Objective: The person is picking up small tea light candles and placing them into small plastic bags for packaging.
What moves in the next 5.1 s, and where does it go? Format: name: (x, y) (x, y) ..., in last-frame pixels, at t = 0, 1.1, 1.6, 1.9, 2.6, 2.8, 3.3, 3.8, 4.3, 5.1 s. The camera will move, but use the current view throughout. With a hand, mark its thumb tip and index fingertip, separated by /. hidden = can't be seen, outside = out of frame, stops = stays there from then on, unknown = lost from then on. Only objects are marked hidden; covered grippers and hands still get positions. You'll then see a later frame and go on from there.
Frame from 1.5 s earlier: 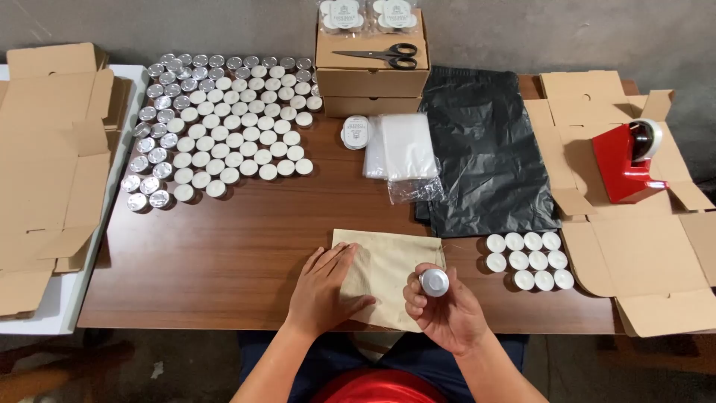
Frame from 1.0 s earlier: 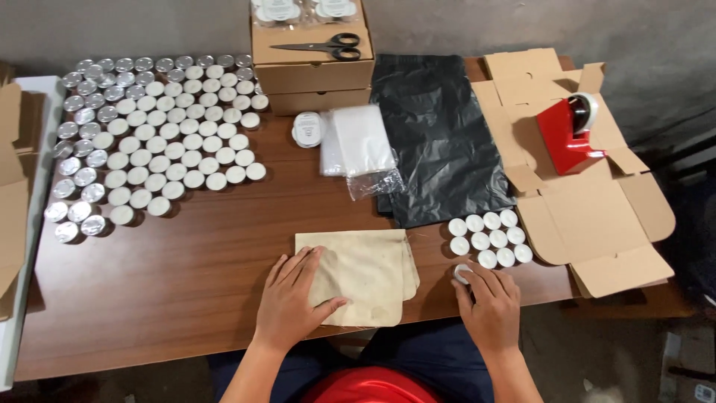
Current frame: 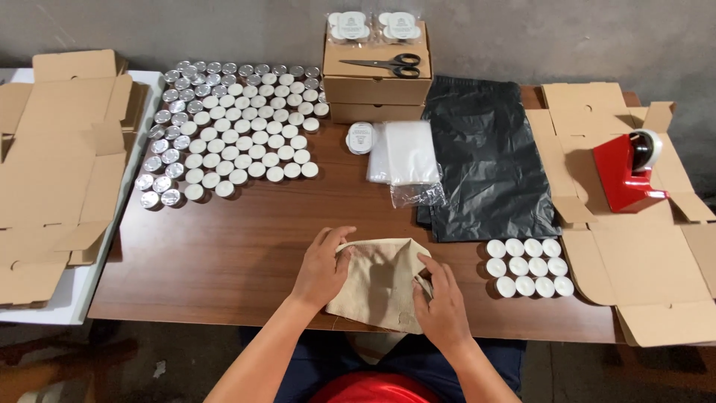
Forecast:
folded beige cloth: (378, 284) (224, 285) stops
small clear plastic bag: hidden hidden hidden hidden (411, 177) (410, 179) (405, 276) (384, 268) (367, 226) (368, 246)
left hand: (346, 251)/(354, 230) (260, 254)/(235, 225) (271, 257)/(242, 229) (271, 258)/(242, 230) (271, 257)/(241, 230) (269, 257)/(241, 229) (295, 254)/(266, 220) (369, 267)/(376, 246) (363, 241)/(366, 235) (379, 258)/(377, 249)
right hand: (417, 283)/(419, 257) (390, 252)/(387, 247) (423, 208)/(422, 195) (419, 203)/(421, 188) (421, 179)/(421, 185) (422, 182)/(422, 188) (422, 269)/(419, 264) (405, 251)/(409, 237) (394, 256)/(408, 223) (393, 258)/(391, 248)

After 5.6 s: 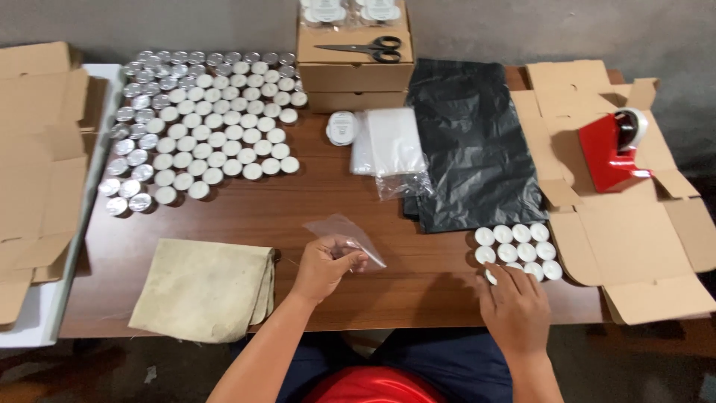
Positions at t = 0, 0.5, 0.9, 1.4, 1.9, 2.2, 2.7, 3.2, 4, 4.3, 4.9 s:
white tea light candle: (492, 275) (470, 280) (375, 275) (383, 266) (376, 264) (377, 260) (380, 253) stops
white tea light candle: (484, 255) (484, 255) (484, 255) (484, 255) (484, 255) (484, 255) (484, 255) (484, 255) (486, 256) (473, 259) (374, 276)
small clear plastic bag: (345, 241) (343, 241) (343, 239) (345, 236) (346, 242) (353, 243) (364, 230) (364, 227) (355, 234) stops
left hand: (366, 256)/(361, 254) (363, 253)/(357, 250) (364, 254)/(358, 249) (367, 258)/(363, 250) (375, 273)/(375, 252) (375, 278)/(376, 253) (371, 272)/(351, 279) (365, 284)/(363, 267) (367, 284)/(356, 259) (365, 280)/(360, 272) (359, 291)/(356, 265)
right hand: (482, 276)/(487, 264) (466, 289)/(472, 277) (373, 289)/(381, 267) (378, 279)/(392, 258) (377, 276)/(383, 260) (380, 273)/(395, 238) (382, 268)/(386, 256) (381, 273)/(382, 265) (460, 269)/(476, 250) (466, 277)/(471, 266) (372, 285)/(379, 276)

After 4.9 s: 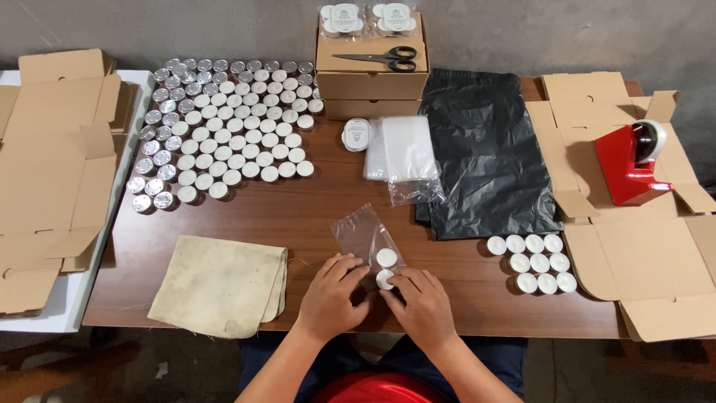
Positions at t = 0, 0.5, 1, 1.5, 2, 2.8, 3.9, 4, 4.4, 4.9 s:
white tea light candle: (386, 257) (386, 257) (385, 252) (360, 232) (362, 226) stops
white tea light candle: (385, 279) (376, 275) (378, 268) (365, 251) (359, 241) stops
white tea light candle: (497, 245) (497, 245) (497, 245) (497, 245) (469, 252) (380, 286) (381, 250) stops
white tea light candle: (527, 282) (527, 282) (527, 282) (527, 282) (527, 282) (527, 282) (525, 281) (525, 281) (483, 285) (377, 277)
left hand: (370, 294)/(367, 269) (366, 290)/(364, 287) (361, 287)/(362, 288) (364, 284)/(361, 290) (370, 290)/(362, 277) (368, 279)/(365, 281) (369, 283)/(368, 283) (370, 282)/(369, 283) (369, 279)/(365, 280) (364, 277)/(366, 282)
right hand: (383, 288)/(390, 280) (388, 291)/(386, 282) (393, 289)/(395, 278) (427, 268)/(425, 254) (463, 264)/(458, 254) (383, 299)/(384, 295) (481, 278)/(496, 267) (511, 290)/(527, 277) (478, 295)/(491, 293) (380, 288)/(383, 278)

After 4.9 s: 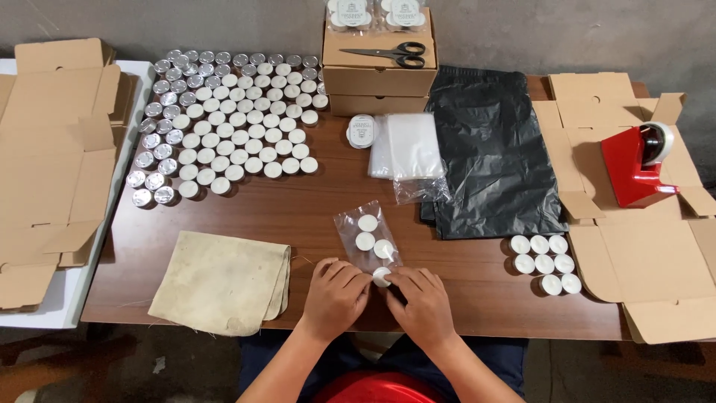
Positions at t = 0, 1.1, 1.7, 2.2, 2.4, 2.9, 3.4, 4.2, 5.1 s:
white tea light candle: (365, 241) (348, 227) (348, 226) (348, 226) (348, 226) (348, 226) (348, 226) (348, 226) (340, 226)
white tea light candle: (381, 276) (356, 244) (353, 245) (353, 245) (353, 245) (353, 245) (353, 245) (353, 245) (346, 243)
white printed label card: hidden hidden hidden (359, 128) (360, 128) (384, 237) (375, 275) (371, 281) (365, 250)
left hand: (368, 276)/(370, 281) (359, 279)/(368, 278) (361, 279)/(363, 279) (359, 284)/(359, 281) (355, 282)/(360, 280) (374, 291)/(361, 279) (368, 275)/(364, 271) (358, 280)/(357, 280) (353, 279)/(355, 277)
right hand: (384, 287)/(387, 277) (386, 291)/(384, 280) (376, 177)/(371, 164) (369, 143)/(365, 144) (374, 146)/(367, 153) (392, 234)/(392, 235) (391, 280)/(392, 254) (382, 287)/(379, 282) (374, 274)/(388, 270)

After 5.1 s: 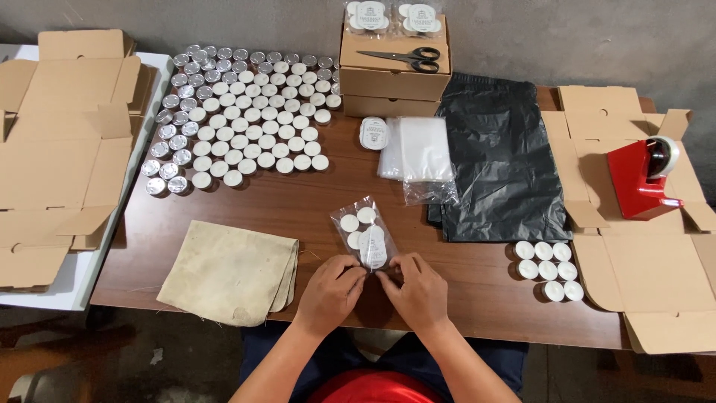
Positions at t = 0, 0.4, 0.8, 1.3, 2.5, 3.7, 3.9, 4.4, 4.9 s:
small clear plastic bag: (365, 233) (365, 234) (364, 233) (365, 234) (382, 270) (383, 273) (383, 274) (388, 276) (382, 272)
white printed label card: (373, 247) (372, 240) (367, 228) (368, 227) hidden hidden hidden hidden hidden
left hand: (361, 275)/(363, 272) (359, 276)/(361, 273) (354, 276)/(360, 273) (358, 275)/(357, 274) (356, 248)/(361, 248) (357, 254)/(360, 256) (354, 256)/(355, 261) (389, 295)/(389, 264) (385, 292)/(387, 272)
right hand: (381, 272)/(394, 268) (378, 270)/(390, 248) (385, 246)/(387, 241) (382, 254)/(392, 246) (409, 247)/(405, 245) (410, 257)/(404, 255) (409, 260)/(403, 259) (408, 259)/(406, 258) (403, 282)/(391, 257)

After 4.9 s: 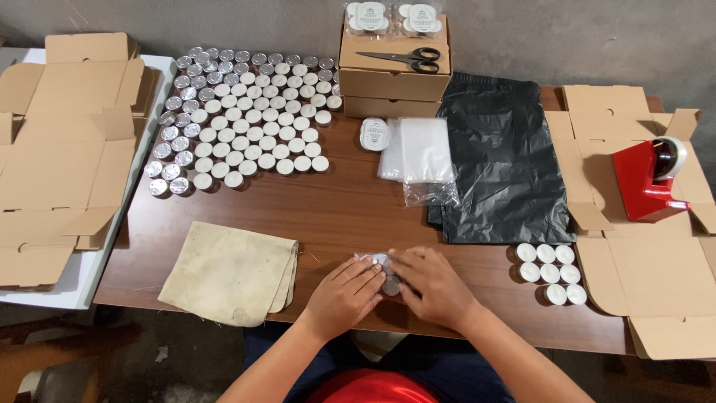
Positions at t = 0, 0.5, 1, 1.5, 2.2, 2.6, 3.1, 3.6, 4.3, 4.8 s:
right hand: (399, 285)/(387, 260) (394, 291)/(388, 275) (708, 192)/(695, 195) (673, 200)/(667, 199) (683, 213)/(685, 211) (675, 211)/(682, 214) (661, 228)/(658, 236) (390, 280)/(394, 276) (381, 270)/(387, 263) (387, 284)/(402, 276)

